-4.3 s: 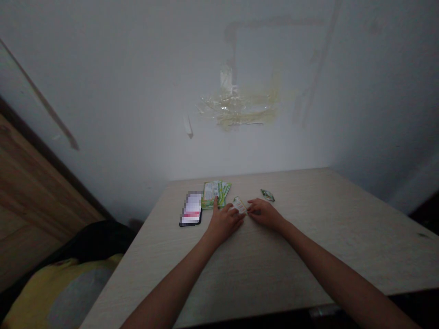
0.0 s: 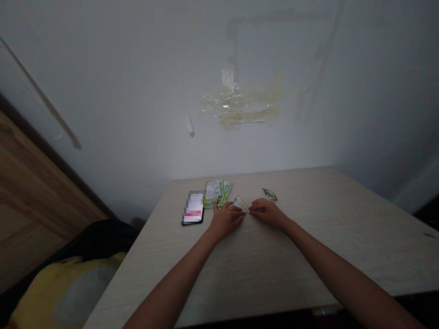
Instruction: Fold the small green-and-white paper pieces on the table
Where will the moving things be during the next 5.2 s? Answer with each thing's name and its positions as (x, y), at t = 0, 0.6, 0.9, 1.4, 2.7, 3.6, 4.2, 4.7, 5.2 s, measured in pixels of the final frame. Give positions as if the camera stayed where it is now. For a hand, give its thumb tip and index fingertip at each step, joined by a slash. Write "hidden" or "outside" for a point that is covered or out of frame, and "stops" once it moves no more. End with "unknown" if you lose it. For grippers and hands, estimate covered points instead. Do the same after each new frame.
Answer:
left hand: (243, 218)/(246, 216) (243, 217)/(245, 215) (245, 221)/(248, 215) (247, 221)/(249, 215) (242, 216)/(244, 214) (242, 219)/(241, 212) stops
right hand: (252, 213)/(249, 212) (252, 213)/(249, 212) (252, 213)/(250, 212) (252, 213)/(250, 213) (252, 215)/(250, 215) (255, 208)/(250, 199) (254, 210)/(250, 209) stops

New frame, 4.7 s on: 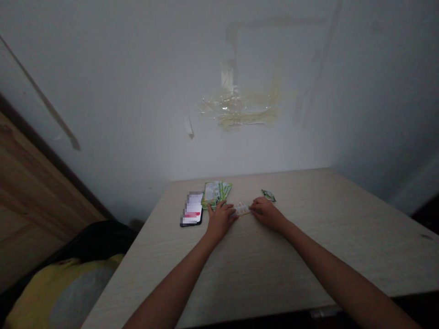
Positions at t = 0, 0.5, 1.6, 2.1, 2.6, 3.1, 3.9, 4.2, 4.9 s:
right hand: (253, 211)/(249, 211) (252, 211)/(249, 211) (251, 209)/(249, 211) (250, 209)/(250, 209) (250, 208)/(249, 208) (250, 208)/(249, 208) (249, 214)/(243, 211) stops

